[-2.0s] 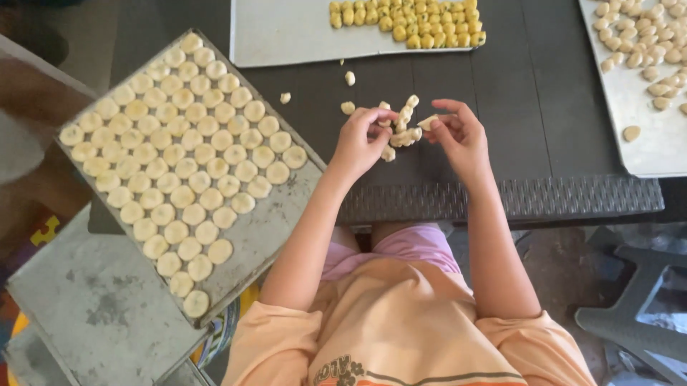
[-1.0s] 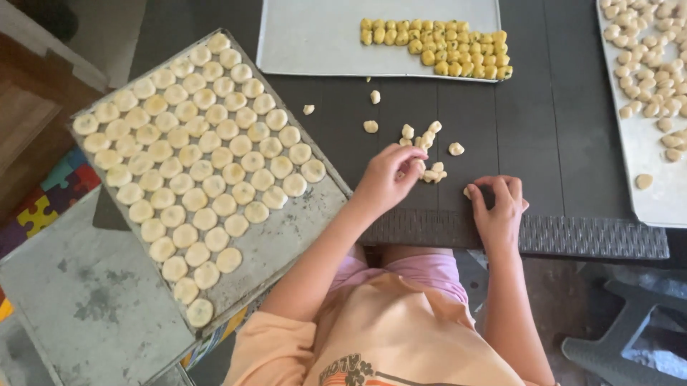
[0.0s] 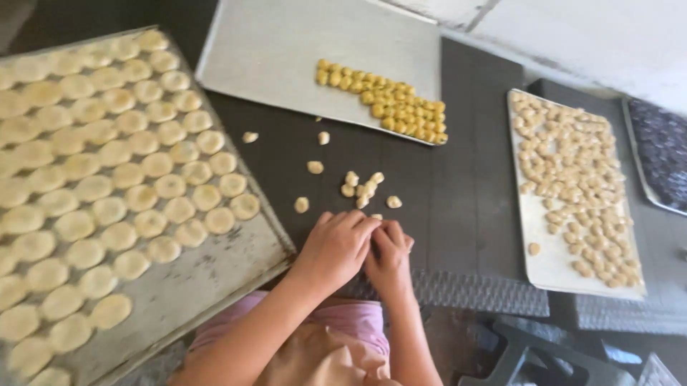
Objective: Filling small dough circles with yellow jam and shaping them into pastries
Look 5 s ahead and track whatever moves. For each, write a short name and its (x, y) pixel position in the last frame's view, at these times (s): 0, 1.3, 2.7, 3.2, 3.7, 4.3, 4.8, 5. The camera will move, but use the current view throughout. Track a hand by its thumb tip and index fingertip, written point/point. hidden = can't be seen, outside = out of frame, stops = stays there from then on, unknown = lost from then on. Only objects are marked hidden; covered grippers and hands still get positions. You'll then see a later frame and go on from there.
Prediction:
pale dough piece: hidden hidden hidden hidden (376, 173) (388, 183) (364, 161) (364, 161)
left hand: (367, 237)/(377, 228) (333, 220)/(335, 217) (373, 159)/(371, 161) (377, 188)/(372, 180) (377, 177)/(377, 171) (389, 177)/(389, 178) (360, 182)/(363, 178) (360, 181)/(360, 178)
right hand: (363, 241)/(364, 235) (345, 244)/(350, 242) (384, 184)/(381, 175) (410, 169)/(411, 172) (365, 207)/(373, 202) (401, 202)/(402, 201) (362, 202)/(366, 194) (377, 205)/(377, 195)

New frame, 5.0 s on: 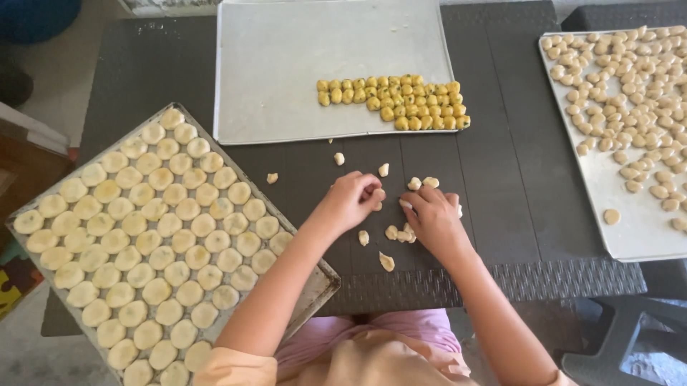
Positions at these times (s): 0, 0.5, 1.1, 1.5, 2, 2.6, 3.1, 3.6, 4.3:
pale dough piece: hidden (390, 183) (404, 198) stops
pale dough piece: hidden hidden hidden hidden hidden (499, 257) (484, 254) stops
left hand: (380, 195)/(380, 191) (372, 181)/(371, 171) (376, 219)/(378, 210) (386, 233)/(389, 223) (402, 250)/(411, 223) (422, 225)/(430, 225) (407, 234)/(408, 222) (425, 265)/(421, 250) (414, 184)/(416, 165)
right hand: (406, 212)/(403, 201) (384, 188)/(385, 177) (414, 221)/(411, 220) (405, 240)/(404, 230) (425, 238)/(420, 232) (509, 248)/(498, 257) (471, 255)/(478, 242) (437, 264)/(442, 254) (464, 199)/(464, 188)

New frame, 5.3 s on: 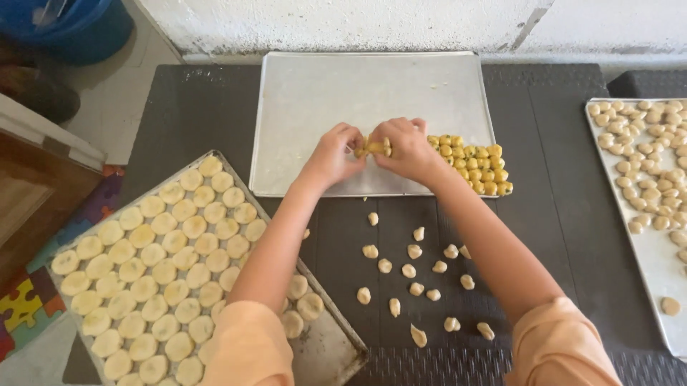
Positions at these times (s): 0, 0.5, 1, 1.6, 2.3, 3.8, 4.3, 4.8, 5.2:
yellow jam ball: (360, 151) (375, 218) stops
yellow jam ball: (376, 147) (421, 231) stops
yellow jam ball: hidden hidden (363, 215) (371, 251) stops
yellow jam ball: hidden hidden (436, 237) (424, 254) stops
yellow jam ball: hidden hidden hidden hidden (380, 137) (380, 262) (384, 279) (362, 279) (443, 273)
yellow jam ball: hidden hidden hidden hidden (402, 143) (470, 287) (482, 282) (493, 278) (501, 275)
left hand: (364, 161)/(359, 149) (376, 233)/(371, 222) (363, 219)/(359, 212) (380, 214)/(377, 205) (385, 148)/(385, 123) (381, 265)/(378, 252) (383, 282)/(385, 267) (358, 282)/(365, 268) (443, 283)/(444, 260)
right hand: (375, 159)/(377, 142) (425, 243)/(425, 229) (434, 244)/(435, 233) (434, 212)/(433, 208) (396, 153)/(394, 129) (470, 308)/(463, 281) unknown

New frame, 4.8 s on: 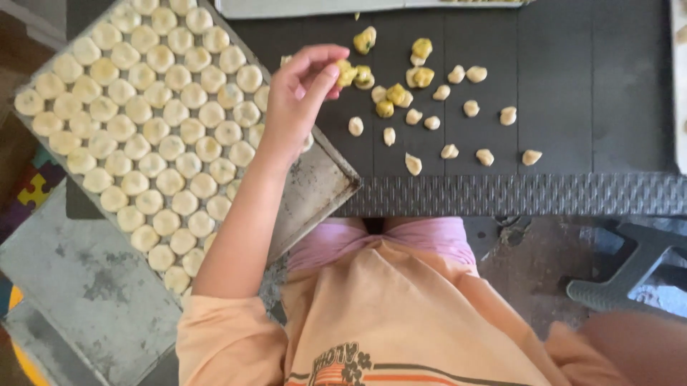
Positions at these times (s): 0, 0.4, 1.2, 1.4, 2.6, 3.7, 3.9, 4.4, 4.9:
yellow jam ball: (343, 73) (440, 76) (451, 76) stops
yellow jam ball: (497, 80) (507, 80) (483, 76) stops
yellow jam ball: hidden hidden hidden hidden (425, 50) (436, 98) stops
yellow jam ball: hidden hidden hidden hidden (449, 79) (470, 106) stops
yellow jam ball: hidden hidden hidden hidden hidden hidden hidden outside (392, 96)
yellow jam ball: hidden hidden hidden hidden hidden hidden hidden outside (406, 115)
left hand: (338, 73)/(346, 57) (439, 89)/(442, 58) outside outside (426, 64)/(431, 53) (444, 31)/(439, 33) outside outside (389, 97)/(392, 84)
right hand: (606, 225)/(593, 228) (515, 82)/(522, 63) outside outside (433, 106)/(438, 100) (490, 10)/(494, 7) outside outside (411, 118)/(411, 120)

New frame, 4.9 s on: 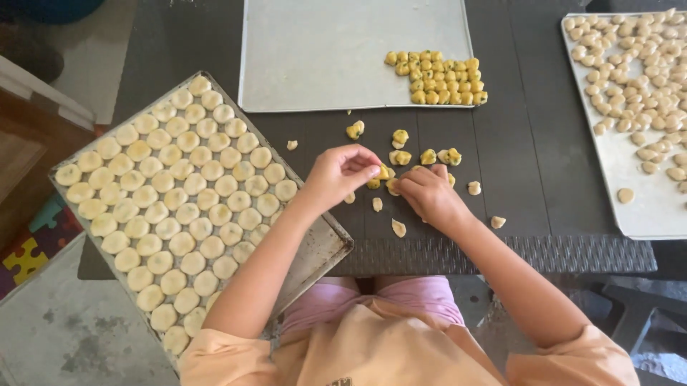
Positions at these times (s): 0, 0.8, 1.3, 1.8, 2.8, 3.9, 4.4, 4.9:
yellow jam ball: (382, 172) (396, 181) stops
yellow jam ball: (394, 186) (412, 180) stops
yellow jam ball: hidden hidden (368, 64) (349, 195) stops
yellow jam ball: hidden hidden (414, 55) (372, 203) stops
yellow jam ball: hidden hidden hidden hidden (407, 56) (405, 225) (400, 221) (400, 221)
left hand: (380, 173)/(382, 164) (387, 67)/(399, 53) (369, 67)/(368, 55) (348, 196)/(347, 190) (402, 61)/(407, 49) (404, 225)/(403, 227) (413, 97)/(414, 93) (402, 67)/(403, 58)
right hand: (398, 189)/(399, 190) (415, 77)/(413, 71) (411, 64)/(414, 60) (372, 205)/(372, 203) (410, 63)/(418, 57) (429, 216)/(428, 213) (452, 95)/(454, 90) (416, 80)/(425, 74)

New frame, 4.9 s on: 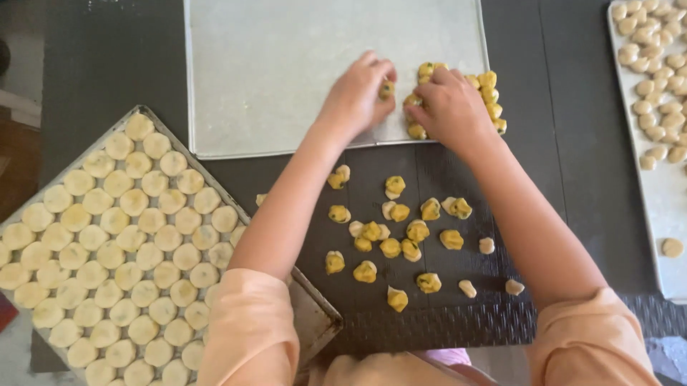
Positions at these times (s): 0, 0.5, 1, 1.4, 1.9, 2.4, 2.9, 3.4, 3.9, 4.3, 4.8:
oval pale dough piece: (467, 288) (467, 288) (467, 288) (467, 288) (467, 288) (465, 302) (480, 320) (479, 328) (466, 299) (460, 284) (460, 284)
yellow jam ball: (385, 89) (448, 211) (470, 232) (485, 246) stops
yellow jam ball: (413, 102) (491, 155) (505, 288) stops
yellow jam ball: hidden hidden (412, 128) (417, 117) (483, 240) (468, 306) (481, 327) (480, 335) (467, 305) (461, 286) (460, 285)
left hand: (392, 98)/(393, 87) (447, 216)/(450, 213) (500, 252)/(494, 247) (423, 113)/(414, 114) (466, 237)/(473, 240) (466, 307)/(472, 293) (482, 346)/(484, 327) (477, 337)/(480, 320) (462, 297)/(465, 289) (459, 286)/(459, 271) (454, 284)/(461, 266)
right hand: (410, 107)/(422, 98) (485, 163)/(499, 162) (507, 294)/(510, 287) (607, 290)/(584, 279) (610, 290)/(580, 278) (477, 315)/(472, 301) (489, 330)/(488, 308) (482, 338)/(485, 320) (473, 304)/(472, 299) (473, 303)/(478, 287) (466, 302)/(469, 301)

